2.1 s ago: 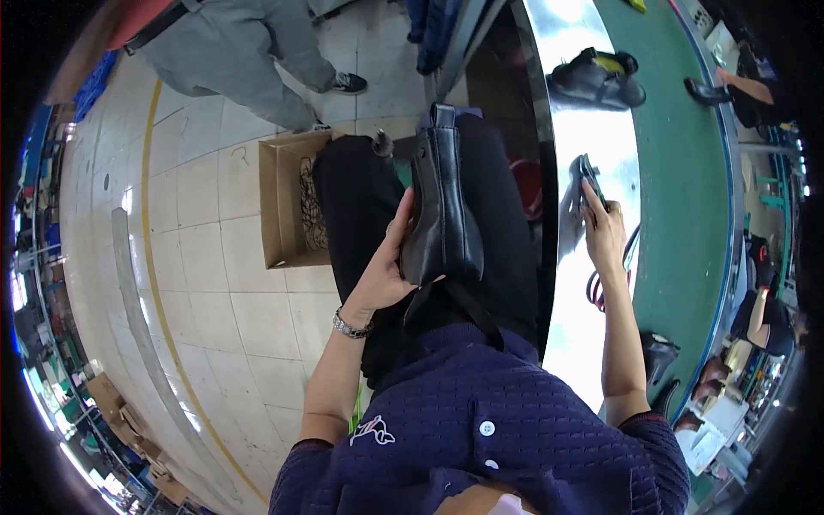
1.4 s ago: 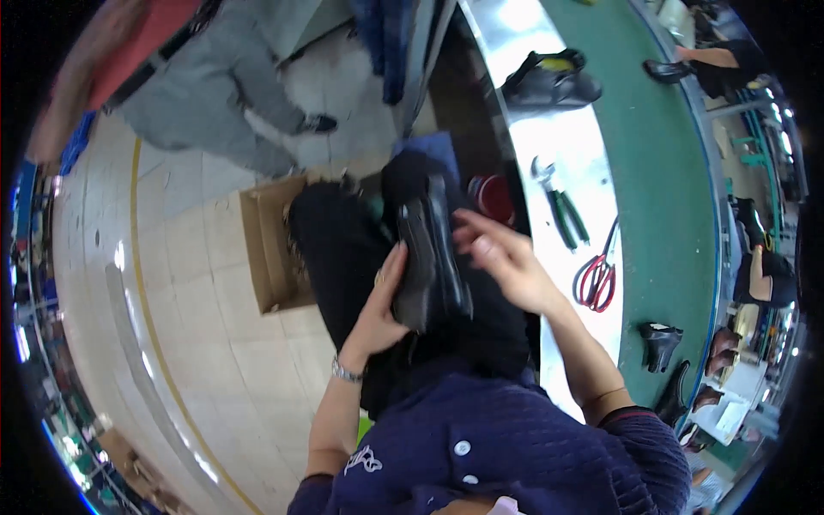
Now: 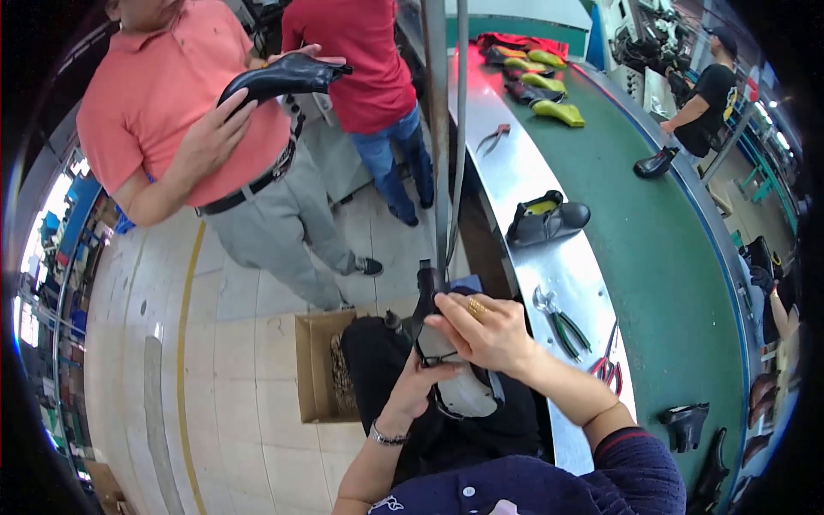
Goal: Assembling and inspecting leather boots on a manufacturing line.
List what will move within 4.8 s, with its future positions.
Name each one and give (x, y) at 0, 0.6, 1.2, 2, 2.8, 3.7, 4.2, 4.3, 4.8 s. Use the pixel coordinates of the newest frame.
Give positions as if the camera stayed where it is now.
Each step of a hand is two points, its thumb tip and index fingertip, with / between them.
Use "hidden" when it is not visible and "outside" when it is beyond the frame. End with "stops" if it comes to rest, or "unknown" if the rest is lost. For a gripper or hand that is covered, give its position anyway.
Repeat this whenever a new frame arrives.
black leather ankle boot on a yellow last: (451, 354) (499, 327) (566, 315) (537, 210) stops
black leather ankle boot with white insole: (547, 221) (547, 221) (547, 213) (459, 247) (446, 341) (443, 336) (430, 339) (434, 351) (436, 374)
left hand: (459, 369)/(445, 330) (487, 363)/(491, 288) (534, 232)/(519, 185) (462, 233)/(443, 190) (458, 389)/(427, 328) (418, 337)/(413, 355) (444, 381)/(410, 321) (444, 395)/(418, 338) (447, 415)/(425, 375)
right hand: (436, 319)/(441, 295) (517, 307)/(484, 280) (570, 331)/(595, 293) (535, 211)/(550, 180) (444, 388)/(459, 324) (460, 319)/(457, 321) (457, 381)/(452, 337) (466, 401)/(450, 358) (445, 384)/(423, 334)

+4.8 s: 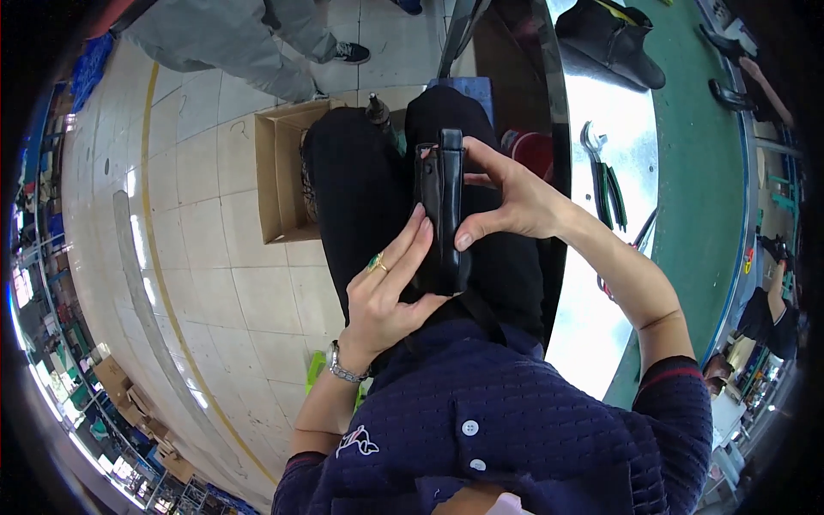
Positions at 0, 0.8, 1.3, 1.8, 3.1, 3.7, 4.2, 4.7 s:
black leather ankle boot with white insole: (442, 216) (424, 214) (415, 218) (417, 195) (431, 200) (425, 216) (429, 205) (451, 226)
left hand: (450, 283)/(428, 221) (443, 225)/(419, 140) (432, 210)/(419, 169) (395, 154)/(398, 122) (439, 269)/(411, 193) (438, 280)/(409, 219) (439, 275)/(414, 214) (450, 216)/(420, 157)
right hand: (459, 245)/(431, 153) (440, 256)/(440, 146) (414, 271)/(421, 185) (395, 181)/(429, 111) (445, 201)/(420, 139) (430, 239)/(416, 142) (414, 156)/(425, 160) (462, 244)/(469, 176)

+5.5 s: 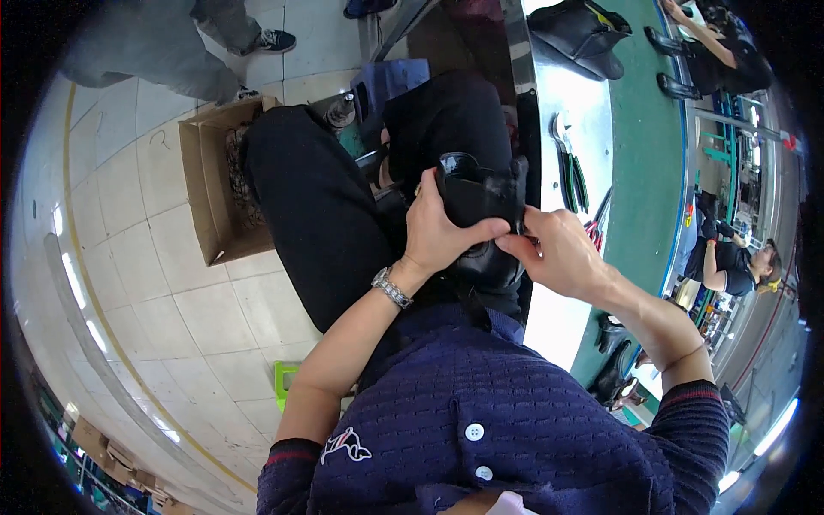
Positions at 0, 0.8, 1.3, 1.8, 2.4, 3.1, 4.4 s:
black leather ankle boot with white insole: (482, 219) (426, 211) (440, 231) (424, 223) (425, 212) (325, 213) (380, 177)
green-handled lasting pliers: (568, 164) (568, 164) (568, 164) (568, 164) (568, 164) (562, 152) (435, 109)
left hand: (502, 228)/(444, 171) (461, 239)/(370, 138) (450, 293)/(426, 238) (436, 279)/(402, 226) (442, 276)/(408, 223) (236, 175)/(289, 151) (347, 88)/(336, 57)
right hand: (504, 241)/(528, 245) (469, 273)/(459, 214) (467, 254)/(426, 223) (443, 235)/(405, 192) (446, 201)/(408, 141) (555, 159)/(566, 142) (448, 132)/(412, 98)

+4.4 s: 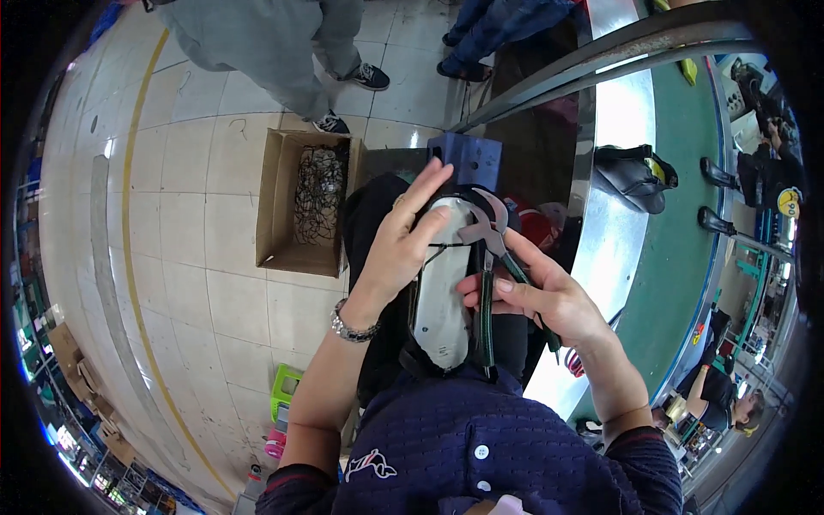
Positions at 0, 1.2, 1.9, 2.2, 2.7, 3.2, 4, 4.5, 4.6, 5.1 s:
black leather ankle boot with white insole: (444, 283) (446, 285) (448, 287) (448, 287) (445, 282) (446, 277) (470, 339) (469, 340) (469, 340) (460, 349)
green-handled lasting pliers: (497, 264) (501, 251) (485, 235) (499, 229) (471, 220) (479, 237) (525, 367) (525, 391) (517, 393) (511, 395)
thin black elastic band: (444, 246) (443, 256) (456, 251) (454, 247) (445, 237) (444, 226) hidden hidden hidden hidden
left hand: (440, 210)/(435, 170) (435, 212)/(444, 188) (449, 216)/(453, 184) (445, 214)/(451, 184) (435, 212)/(437, 179) (458, 277)/(431, 223) (450, 388)/(464, 276) (489, 322)/(478, 292) (488, 322)/(477, 291) (479, 323)/(470, 303)
right hand: (500, 278)/(484, 232) (500, 291)/(495, 228) (493, 258)/(501, 185) (495, 254)/(506, 184) (493, 242)/(479, 166) (482, 243)/(470, 175) (461, 383)/(489, 337) (510, 385)/(505, 373) (498, 394)/(497, 377) (481, 384)/(510, 398)

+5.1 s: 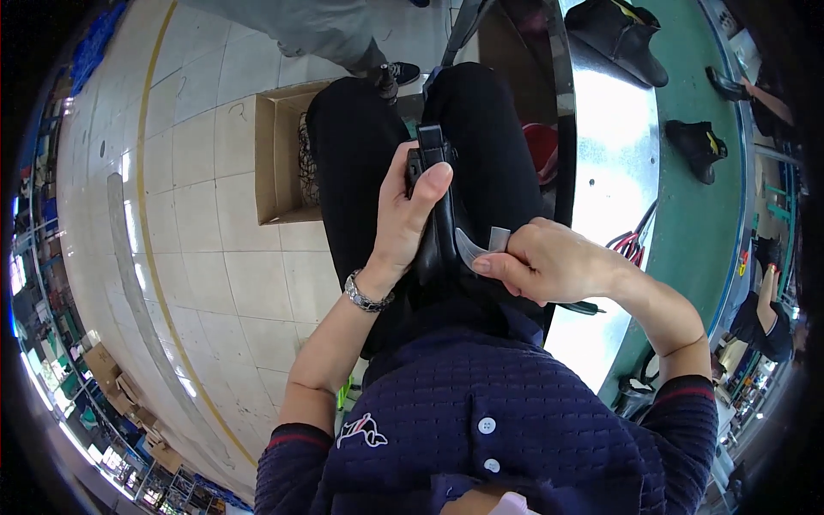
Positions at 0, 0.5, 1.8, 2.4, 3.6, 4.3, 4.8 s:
black leather ankle boot with white insole: (435, 216) (429, 186) (437, 193) (443, 130) (385, 129) stops
green-handled lasting pliers: (512, 264) (503, 249) (517, 247) (608, 160) stops
red-handled scissors: (630, 245) (630, 245) (630, 245) (630, 245) (520, 194) (458, 192) (468, 197)
thin black elastic band: hidden hidden hidden (415, 162) (365, 79) (374, 85) (381, 82)
left hand: (445, 164)/(441, 159) (418, 132)/(435, 141) (420, 133)/(428, 119) (433, 191)/(414, 136) (377, 122)/(372, 108) (358, 145)/(364, 124) (361, 140)/(364, 119)
right hand: (472, 263)/(525, 295) (476, 219)/(505, 275) (469, 230)/(512, 275) (594, 170)/(611, 150) (517, 214)/(482, 221) (473, 173)/(419, 227) (486, 178)/(427, 237)

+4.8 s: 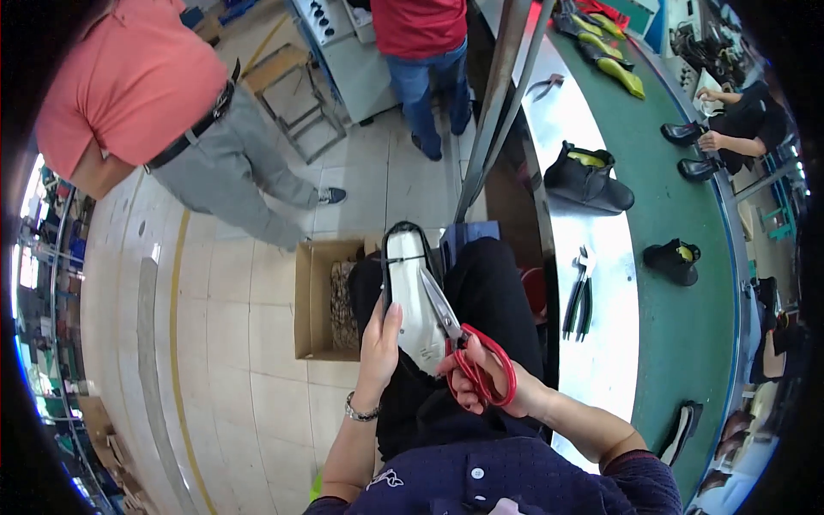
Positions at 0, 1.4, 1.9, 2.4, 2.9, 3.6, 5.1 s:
black leather ankle boot with white insole: (415, 299) (419, 308) (419, 308) (423, 303) (463, 236) (469, 238) (460, 224)
green-handled lasting pliers: (579, 294) (579, 294) (582, 287) (583, 311) (569, 306) (528, 248) (511, 211)
red-handled scissors: (463, 345) (617, 354) (619, 343) stops
thin black elastic band: (406, 259) (278, 315) hidden hidden hidden hidden hidden
left hand: (393, 304)/(394, 286) (288, 306)/(293, 293) (406, 332)/(382, 328) (403, 341)/(406, 361) (483, 228)/(479, 200) (476, 201)/(471, 200) (473, 195)/(473, 195)
right hand: (477, 330)/(440, 373) (619, 367)/(632, 357) (574, 289)/(598, 276) (594, 299)/(581, 293) (560, 323)/(559, 292) (522, 253)/(504, 236) (502, 240)/(501, 210)

